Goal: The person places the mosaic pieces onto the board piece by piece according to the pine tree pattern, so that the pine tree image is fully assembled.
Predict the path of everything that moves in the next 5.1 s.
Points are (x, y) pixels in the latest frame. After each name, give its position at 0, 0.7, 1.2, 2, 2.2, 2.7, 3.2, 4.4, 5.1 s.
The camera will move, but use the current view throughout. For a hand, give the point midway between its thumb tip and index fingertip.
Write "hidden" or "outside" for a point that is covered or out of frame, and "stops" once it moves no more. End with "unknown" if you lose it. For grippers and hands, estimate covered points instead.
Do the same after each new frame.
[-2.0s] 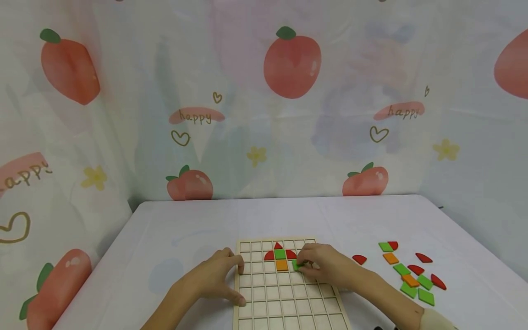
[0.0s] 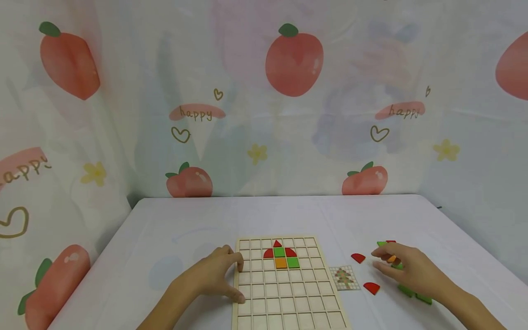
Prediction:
green square tile: (400, 268) (400, 268) (400, 268) (395, 267) (392, 266) (359, 259) (323, 254) (271, 264) (268, 264)
right hand: (381, 262) (400, 271) (405, 268) (403, 268) (400, 267) (369, 262) (335, 258) (285, 267) (283, 269)

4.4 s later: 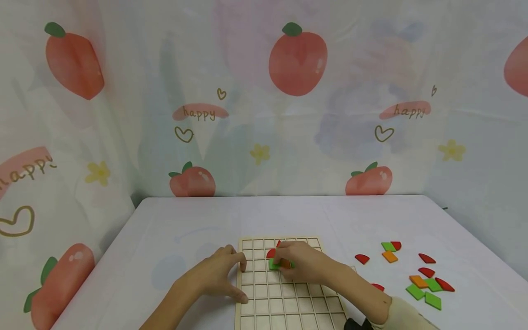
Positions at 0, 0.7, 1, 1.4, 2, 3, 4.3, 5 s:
red quarter-circle tile: (362, 258) (362, 258) (362, 258) (362, 258) hidden (362, 257) (329, 259) (309, 261)
right hand: (287, 267) (286, 269) (287, 270) (308, 268) (342, 262) (369, 262) (335, 261) (317, 266)

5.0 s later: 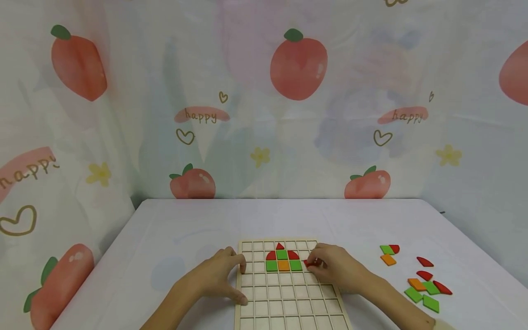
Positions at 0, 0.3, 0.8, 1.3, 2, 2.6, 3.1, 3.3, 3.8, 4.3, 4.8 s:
red quarter-circle tile: (376, 293) (376, 293) (376, 293) (376, 293) (376, 293) (373, 290) (349, 277) (336, 273) (310, 266) (291, 263) (272, 264)
right hand: (316, 268) (314, 268) (338, 270) (366, 280) (378, 291) (375, 288) (354, 277) (342, 273) (317, 264) (297, 258) (279, 260)

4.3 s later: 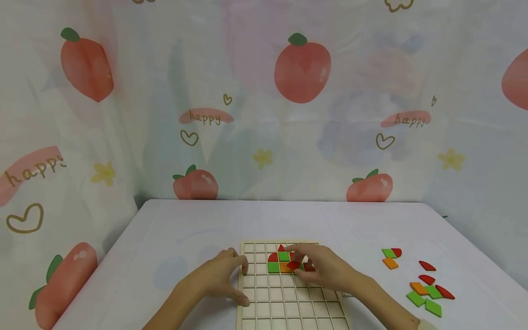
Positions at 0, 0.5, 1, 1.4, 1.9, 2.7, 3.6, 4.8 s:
red quarter-circle tile: (293, 265) (274, 265) (263, 266) stops
right hand: (299, 260) (281, 262) (269, 264) (270, 265) (294, 255) (348, 245) (392, 246) (396, 254)

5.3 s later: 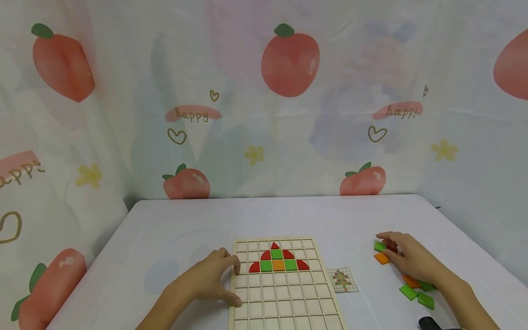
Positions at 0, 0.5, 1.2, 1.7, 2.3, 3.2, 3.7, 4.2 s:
green square tile: (380, 247) (367, 239) (329, 248) (305, 260) (287, 278) (280, 278) stops
right hand: (387, 245) (374, 241) (337, 249) (314, 260) (296, 278) (300, 278) (325, 262) (353, 257)

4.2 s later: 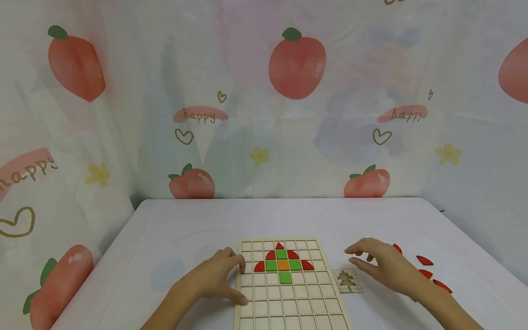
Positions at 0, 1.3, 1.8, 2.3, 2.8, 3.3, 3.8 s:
red quarter-circle tile: (398, 248) (398, 248) (394, 247) (392, 247) (388, 247) (372, 248) (353, 251)
right hand: (358, 258) (402, 251) (399, 246) (398, 247) (394, 248) (378, 249) (361, 253)

